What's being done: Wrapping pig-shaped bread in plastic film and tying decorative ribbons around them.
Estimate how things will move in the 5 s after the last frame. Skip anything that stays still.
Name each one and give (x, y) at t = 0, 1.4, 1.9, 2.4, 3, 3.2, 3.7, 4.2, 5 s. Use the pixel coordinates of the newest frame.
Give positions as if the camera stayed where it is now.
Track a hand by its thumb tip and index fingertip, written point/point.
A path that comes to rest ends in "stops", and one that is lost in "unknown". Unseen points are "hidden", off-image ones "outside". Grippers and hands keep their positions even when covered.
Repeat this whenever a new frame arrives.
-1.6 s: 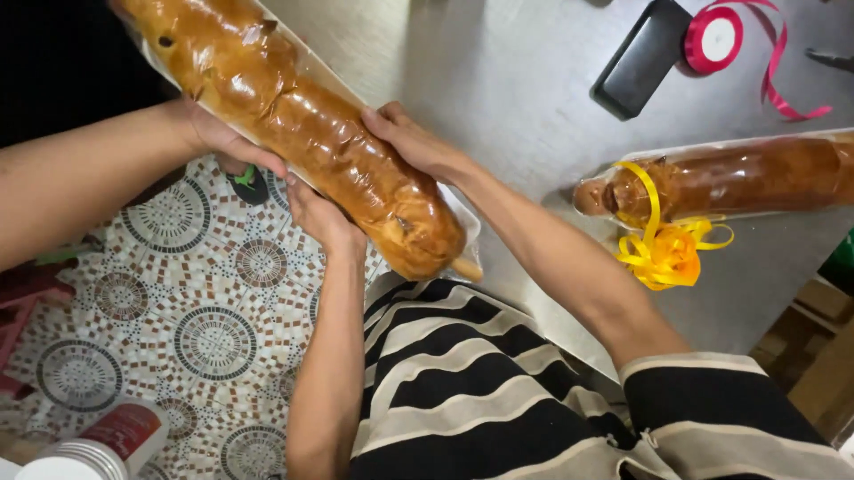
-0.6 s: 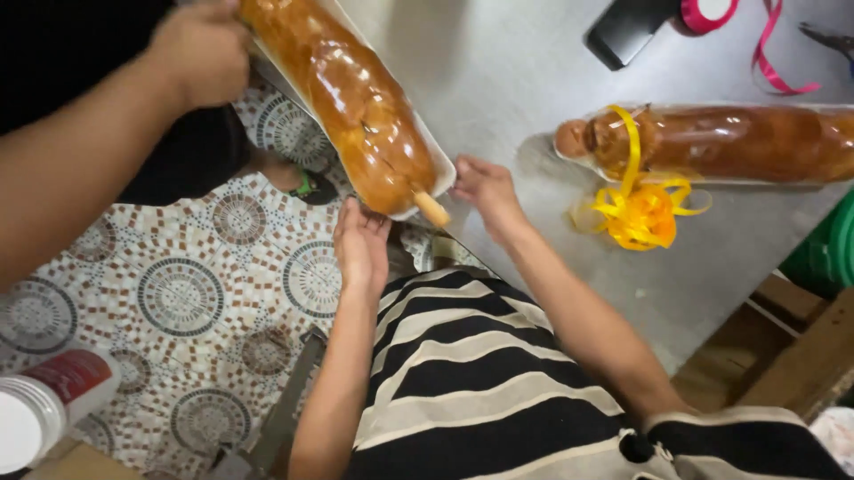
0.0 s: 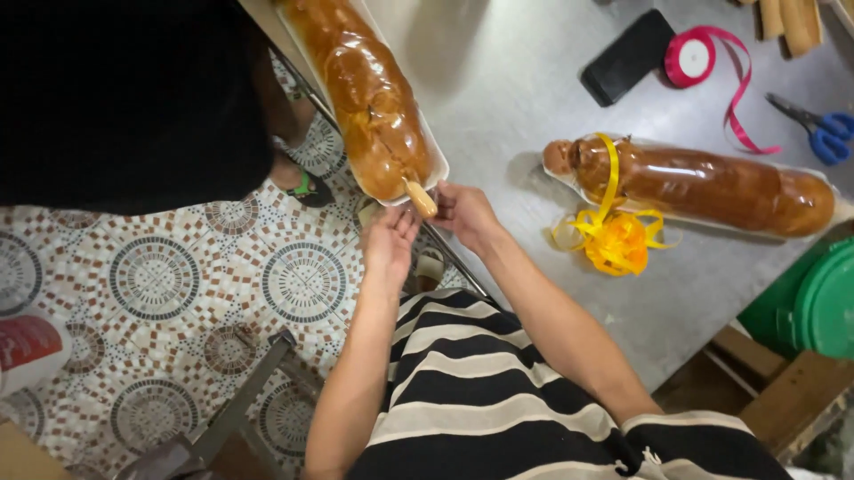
left hand: (387, 200)/(391, 200) (348, 304)/(349, 305) (366, 317)/(368, 310) (361, 310)/(365, 302) (368, 317)/(376, 312) (364, 317)/(369, 311) (366, 310)/(371, 310) (361, 298)/(363, 295) (336, 349)/(340, 352)
right hand: (437, 180)/(428, 192) (495, 229)/(481, 231) (495, 226)/(484, 228) (494, 227)/(483, 229) (495, 227)/(484, 229) (493, 227)/(482, 230) (497, 226)/(486, 228) (498, 226)/(487, 229) (539, 373)/(523, 388)

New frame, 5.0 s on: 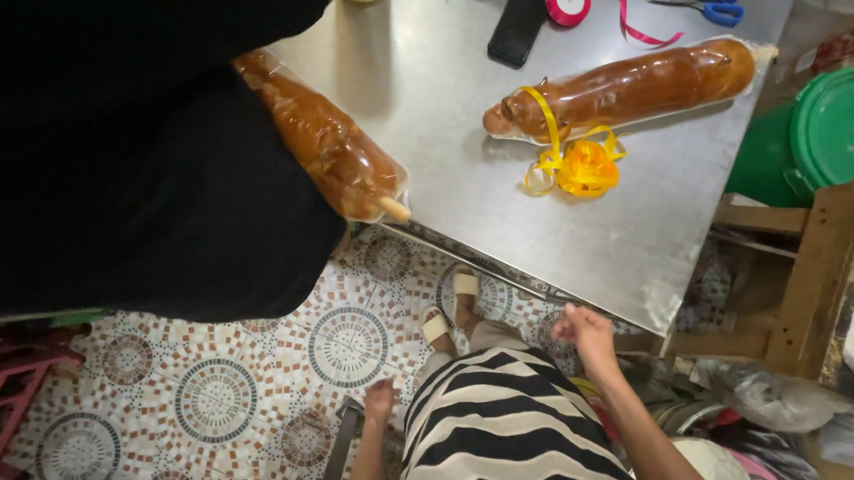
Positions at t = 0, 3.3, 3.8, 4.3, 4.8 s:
left hand: (389, 375)/(395, 378) (525, 221)/(508, 205) stops

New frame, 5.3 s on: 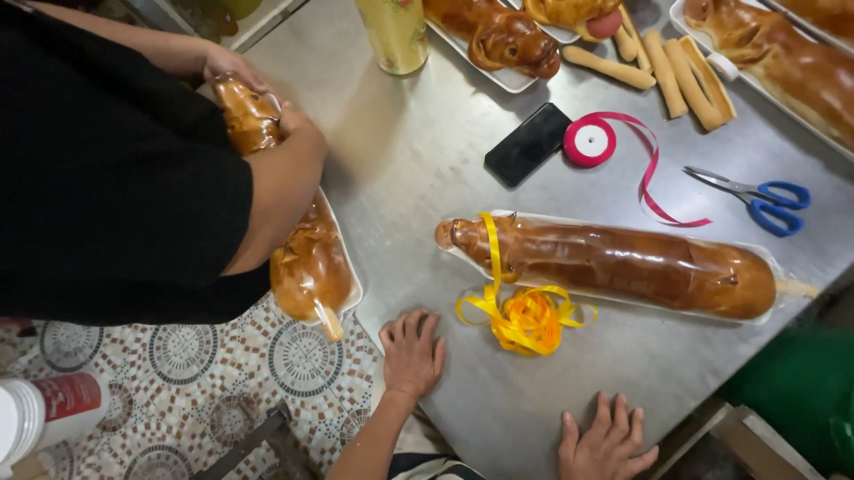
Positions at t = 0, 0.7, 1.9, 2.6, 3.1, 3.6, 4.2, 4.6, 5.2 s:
wrapped pig-shaped bread on tray: (614, 265) (614, 265) (614, 265) (614, 265) (594, 264) (603, 268) (619, 337) (605, 334) (524, 317)
yellow ribbon bundle: (528, 320) (528, 320) (442, 65) (436, 137) stops
left hand: (442, 341)/(435, 317) (457, 332)/(446, 302) (408, 98)/(420, 83) (452, 162)/(400, 144) (594, 327)/(560, 312) (633, 264)/(578, 288) (667, 373)/(658, 366) (610, 291)/(575, 287) (549, 322)/(541, 325)
right hand: (567, 412)/(605, 397) (567, 419)/(603, 401) (562, 417)/(600, 399) (576, 434)/(608, 402) (606, 247)/(611, 215) (598, 257)/(590, 236) (624, 367)/(584, 326) (685, 336)/(655, 327) (547, 316)/(539, 287)

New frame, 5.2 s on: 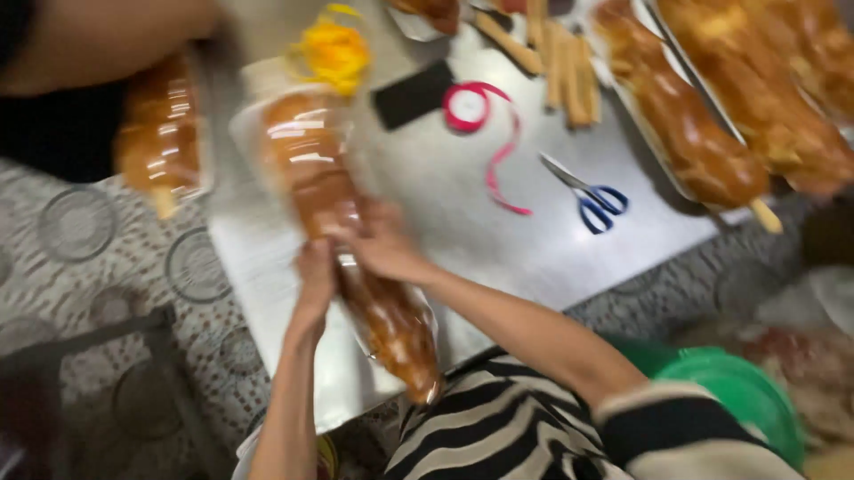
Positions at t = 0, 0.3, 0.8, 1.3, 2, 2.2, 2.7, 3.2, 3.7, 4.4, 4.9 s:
wrapped pig-shaped bread on tray: (347, 240) (373, 257) (398, 265) (380, 260) (380, 260) (380, 260) (380, 260) (380, 260) (380, 260) (380, 257) (435, 228)
pink ribbon roll: (466, 107) (466, 107) (461, 104) (447, 193) (376, 359) stops
left hand: (337, 236)/(348, 245) (358, 225)/(360, 247) (377, 205)/(341, 191) (432, 179)/(423, 161) (368, 349)/(356, 337) (368, 294)/(329, 280) (288, 277)/(290, 270) (238, 292)/(250, 294) (309, 293)/(316, 295) (389, 298)/(399, 290) (407, 251)/(416, 243)
right hand: (325, 224)/(346, 207) (348, 238)/(354, 213) (460, 135)/(464, 60) (462, 229)/(438, 135) (398, 246)/(387, 242) (369, 244)/(361, 242) (256, 225)/(254, 232) (237, 200)/(238, 196) (329, 190)/(331, 191) (402, 225)/(405, 230) (481, 222)/(481, 226)

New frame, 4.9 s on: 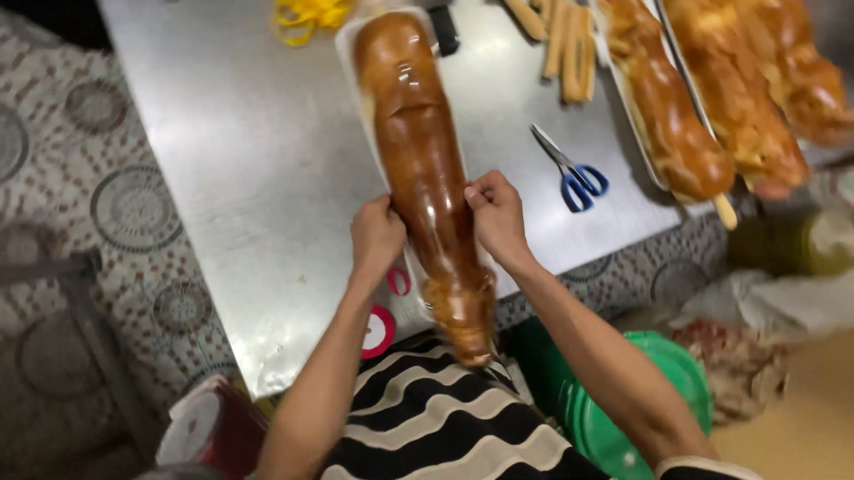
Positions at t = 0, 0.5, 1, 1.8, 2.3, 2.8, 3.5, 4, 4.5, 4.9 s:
wrapped pig-shaped bread on tray: (427, 187) (468, 198) (456, 202) stops
left hand: (387, 212)/(396, 205) (422, 181)/(432, 182) (382, 195)/(385, 200) (389, 221)/(401, 230) (426, 244)/(421, 242) (424, 243)/(434, 247) (424, 241)/(425, 237) (373, 252)/(366, 247) (332, 230)/(342, 230) (344, 216)/(349, 217)
right hand: (468, 190)/(468, 195) (484, 227)/(483, 230) (485, 275)/(483, 279) (444, 223)/(440, 234) (398, 227)/(400, 230) (403, 191)/(381, 179) (452, 254)/(444, 243) (543, 293)/(542, 293) (575, 319)/(572, 302) (460, 282)/(469, 272)

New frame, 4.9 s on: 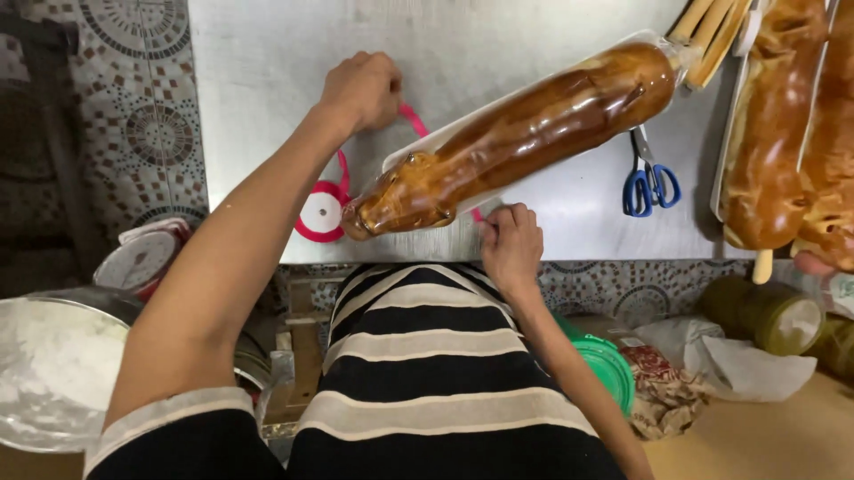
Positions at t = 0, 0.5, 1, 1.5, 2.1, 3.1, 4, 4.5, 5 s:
pink ribbon roll: (322, 212) (322, 209) (279, 5) (299, 5) stops
left hand: (391, 101)/(395, 105) (334, 235)/(336, 185) (348, 80)/(335, 30) (415, 127)/(417, 125) (397, 101)/(376, 110) (462, 174)/(450, 161) (470, 181)/(479, 184) (472, 182)/(480, 183) (476, 200)/(477, 208)
right hand: (482, 227)/(495, 221) (481, 225)/(482, 225) (491, 221)/(494, 212) (494, 230)/(494, 226) (542, 244)/(539, 252) (454, 154)/(454, 160) (532, 156)/(532, 152) (497, 171)/(483, 141) (472, 146)/(478, 144)

